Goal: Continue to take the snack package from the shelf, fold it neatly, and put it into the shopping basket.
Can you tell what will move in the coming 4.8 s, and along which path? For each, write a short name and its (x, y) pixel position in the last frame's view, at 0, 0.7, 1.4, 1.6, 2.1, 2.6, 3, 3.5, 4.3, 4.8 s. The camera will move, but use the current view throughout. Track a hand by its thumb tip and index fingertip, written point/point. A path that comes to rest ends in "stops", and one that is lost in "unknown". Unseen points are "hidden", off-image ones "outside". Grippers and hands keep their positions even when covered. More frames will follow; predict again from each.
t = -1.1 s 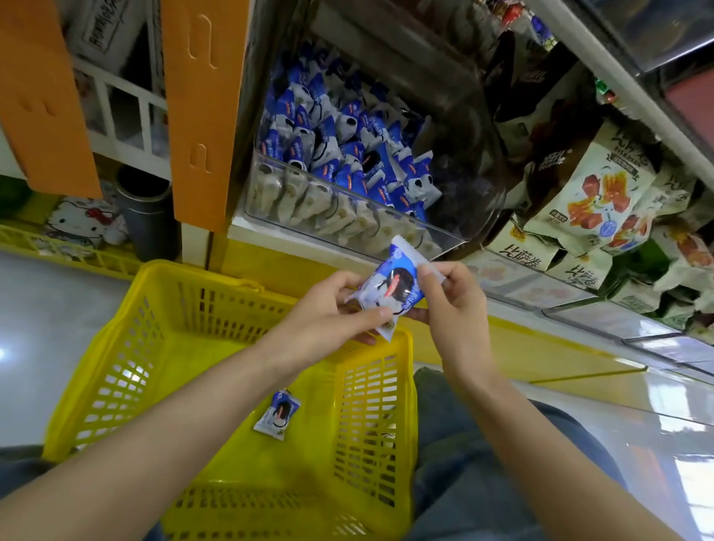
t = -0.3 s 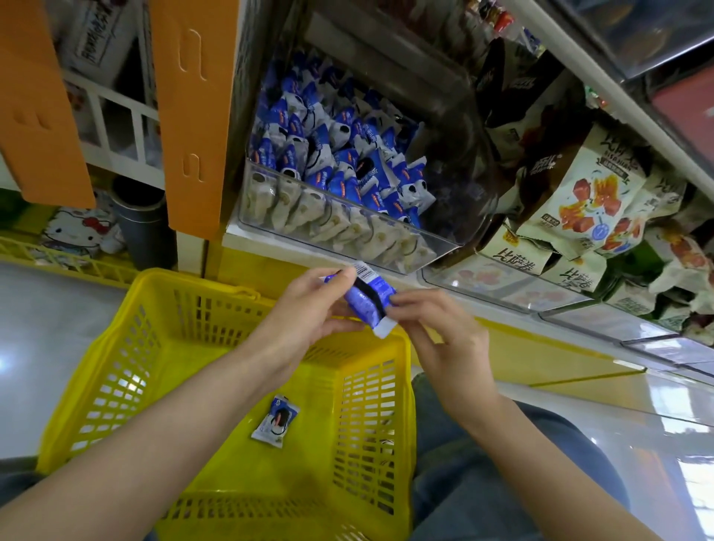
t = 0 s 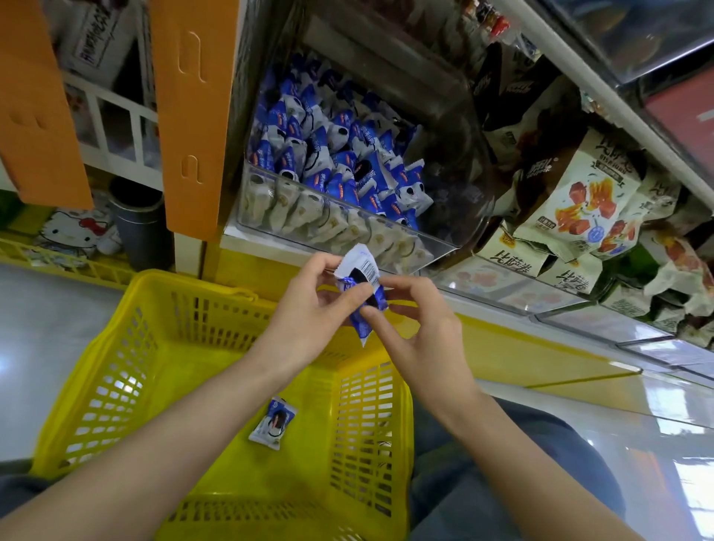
blue and white cookie packet: (360, 290) (343, 216) (329, 178) (321, 179) (328, 197) (378, 217) (420, 116) hidden hidden hidden
blue and white cookie packet: hidden hidden hidden hidden (389, 203) (365, 270) (342, 214) (331, 211) (354, 326) (366, 362)
left hand: (368, 281)/(363, 266) (362, 227)/(334, 206) (343, 183)/(322, 171) (333, 172)/(330, 165) (329, 192)/(339, 193) (386, 248)/(370, 213) (349, 197)/(346, 176) (339, 202)/(341, 169) (331, 272)/(352, 300) (361, 366)/(366, 350)
right hand: (362, 307)/(371, 276) (401, 157)/(382, 183) (399, 130)/(395, 118) (400, 104)/(399, 112) (406, 186)/(396, 194) (385, 243)/(369, 232) (426, 115)/(427, 115) (406, 124)/(411, 116) (363, 305)/(360, 300) (386, 342)/(380, 346)

